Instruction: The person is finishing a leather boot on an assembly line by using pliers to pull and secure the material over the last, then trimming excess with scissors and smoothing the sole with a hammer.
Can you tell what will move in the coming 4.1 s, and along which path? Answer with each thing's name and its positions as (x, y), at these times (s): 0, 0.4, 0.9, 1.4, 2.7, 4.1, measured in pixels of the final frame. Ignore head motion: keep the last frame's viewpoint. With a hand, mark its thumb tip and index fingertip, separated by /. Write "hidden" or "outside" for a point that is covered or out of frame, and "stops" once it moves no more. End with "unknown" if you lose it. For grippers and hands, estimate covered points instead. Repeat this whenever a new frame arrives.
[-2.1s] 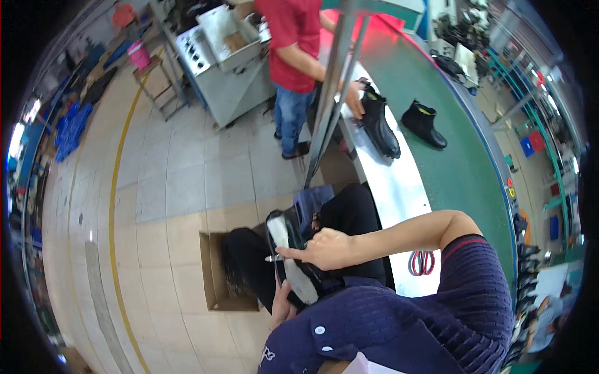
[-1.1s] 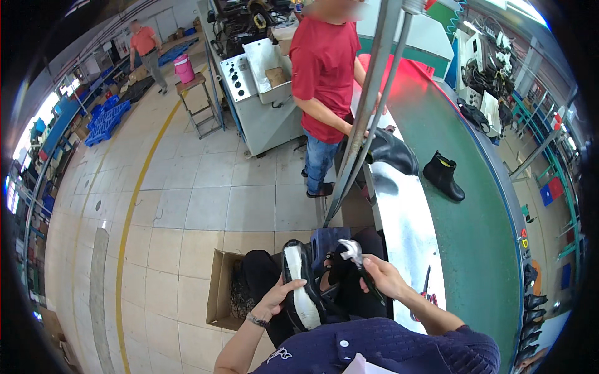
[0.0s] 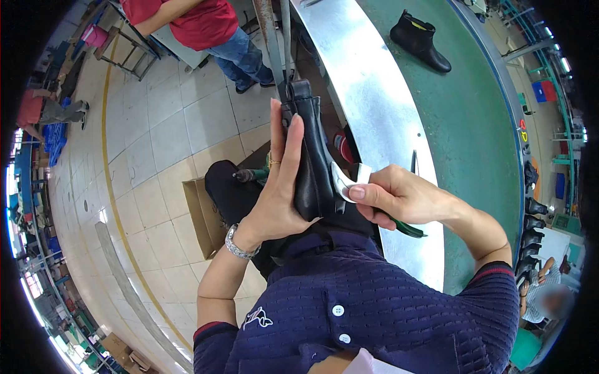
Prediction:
black leather boot on last: (309, 154) (311, 156) (300, 154) (304, 141) (290, 136) (459, 161)
green-handled lasting pliers: (370, 196) (371, 190) (358, 201) (365, 203) (384, 135) hidden
left hand: (332, 203)/(300, 110) (335, 207)/(296, 113) (326, 203)/(276, 111) (324, 197)/(286, 99) (307, 194)/(264, 94) (450, 169)/(453, 129)
right hand: (348, 187)/(375, 221) (346, 200)/(387, 214) (335, 196)/(371, 216) (342, 199)/(371, 231) (379, 140)/(384, 137) (457, 197)/(425, 167)

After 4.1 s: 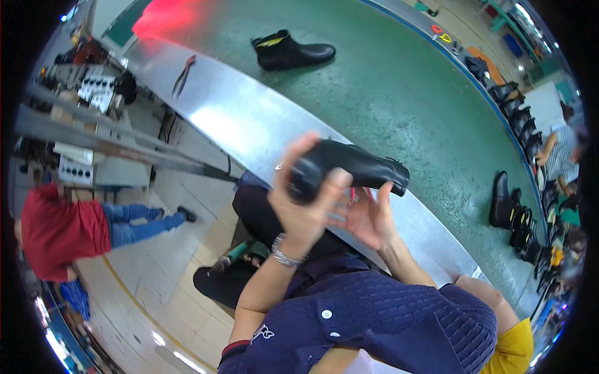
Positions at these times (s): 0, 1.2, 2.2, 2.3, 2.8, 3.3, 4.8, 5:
black leather boot on last: (344, 168) (299, 80) (228, 251) (234, 260) (285, 249) (293, 242) (264, 288) (262, 286)
left hand: (341, 182)/(315, 144) (305, 49)/(297, 47) (267, 279)/(202, 255) (265, 296)/(204, 261) (284, 263)/(262, 242) (295, 255)/(278, 239) (296, 303)/(265, 293) (293, 301)/(262, 294)
right hand: (389, 183)/(347, 171) (322, 129)/(341, 83) (262, 271)/(229, 230) (268, 279)/(233, 240) (301, 248)/(300, 236) (311, 244)/(306, 233) (271, 300)/(257, 295) (274, 295)/(255, 292)

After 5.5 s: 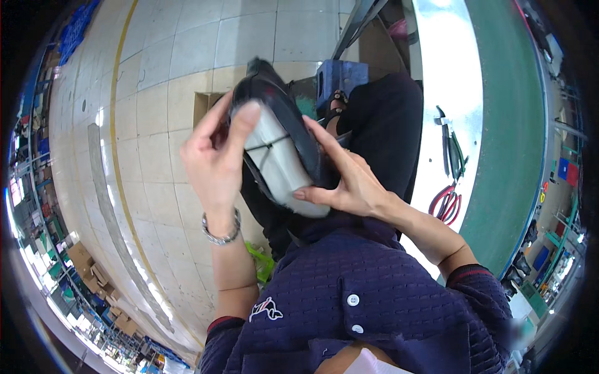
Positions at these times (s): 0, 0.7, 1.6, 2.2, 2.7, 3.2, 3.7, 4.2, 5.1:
black leather boot on last: (279, 148) (291, 145) (298, 141) (297, 142) (297, 146) (295, 139) (280, 144) (293, 138) (296, 142)
green-handled lasting pliers: (450, 145) (447, 138) (312, 100) (316, 106) (287, 82) (410, 67) (444, 113) stops
red-handled scissors: (448, 196) (448, 196) (448, 196) (448, 196) (448, 196) (448, 196) (447, 193) (457, 167) (431, 155)
black tie string: (269, 144) (280, 110) (290, 113) (289, 117) (288, 118) (284, 105) (275, 106) (280, 99) (285, 97)
left hand: (257, 110)/(239, 94) (275, 81)/(275, 64) (274, 84)/(283, 69) (274, 82)/(282, 68) (274, 90)/(277, 69) (279, 126)/(254, 86) (263, 146)/(260, 150) (266, 154)/(266, 166) (280, 105)/(275, 96)
right hand: (301, 199)/(310, 119) (444, 149)/(457, 137) (311, 108)/(314, 91) (326, 129)/(317, 90) (313, 101)/(284, 53) (403, 95)/(417, 63) (445, 181)/(460, 177) (447, 181)/(434, 181) (416, 162)/(420, 165)

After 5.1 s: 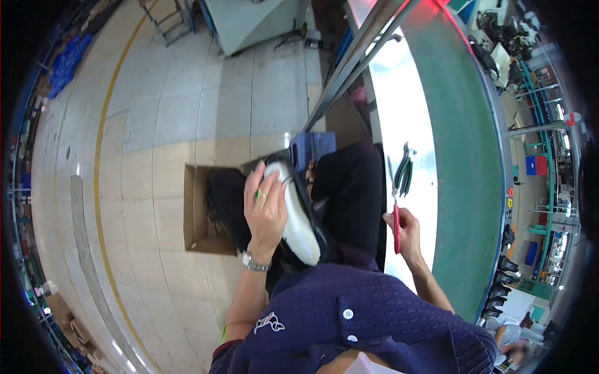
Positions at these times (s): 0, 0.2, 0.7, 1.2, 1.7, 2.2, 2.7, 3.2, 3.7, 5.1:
black leather boot on last: (295, 215) (296, 217) (299, 215) (312, 201) (333, 155) (326, 157) (317, 161) (313, 163) (315, 162) (293, 215)
green-handled lasting pliers: (403, 170) (403, 170) (405, 167) (408, 171) (382, 175) (359, 156) (363, 138) (354, 139) (341, 148) (345, 202)
red-handled scissors: (395, 210) (423, 225) (422, 231) stops
black tie string: (285, 180) (260, 173) (181, 150) hidden hidden hidden hidden hidden hidden hidden
left hand: (282, 187)/(277, 180) (280, 192)/(276, 184) (192, 227)/(179, 212) (350, 217)/(344, 184) (333, 135)/(325, 129) (323, 178)/(317, 139) (325, 177)/(322, 144) (326, 176)/(324, 148) (326, 172)/(326, 152) (308, 228)/(271, 200)
right hand: (386, 216)/(389, 218) (416, 228)/(423, 226) (406, 170)/(417, 167) (409, 159)/(403, 160) (378, 185)/(374, 152) (355, 169)/(347, 136) (368, 154)/(359, 115) (357, 147)/(351, 113) (352, 159)/(342, 123) (359, 202)/(353, 174)

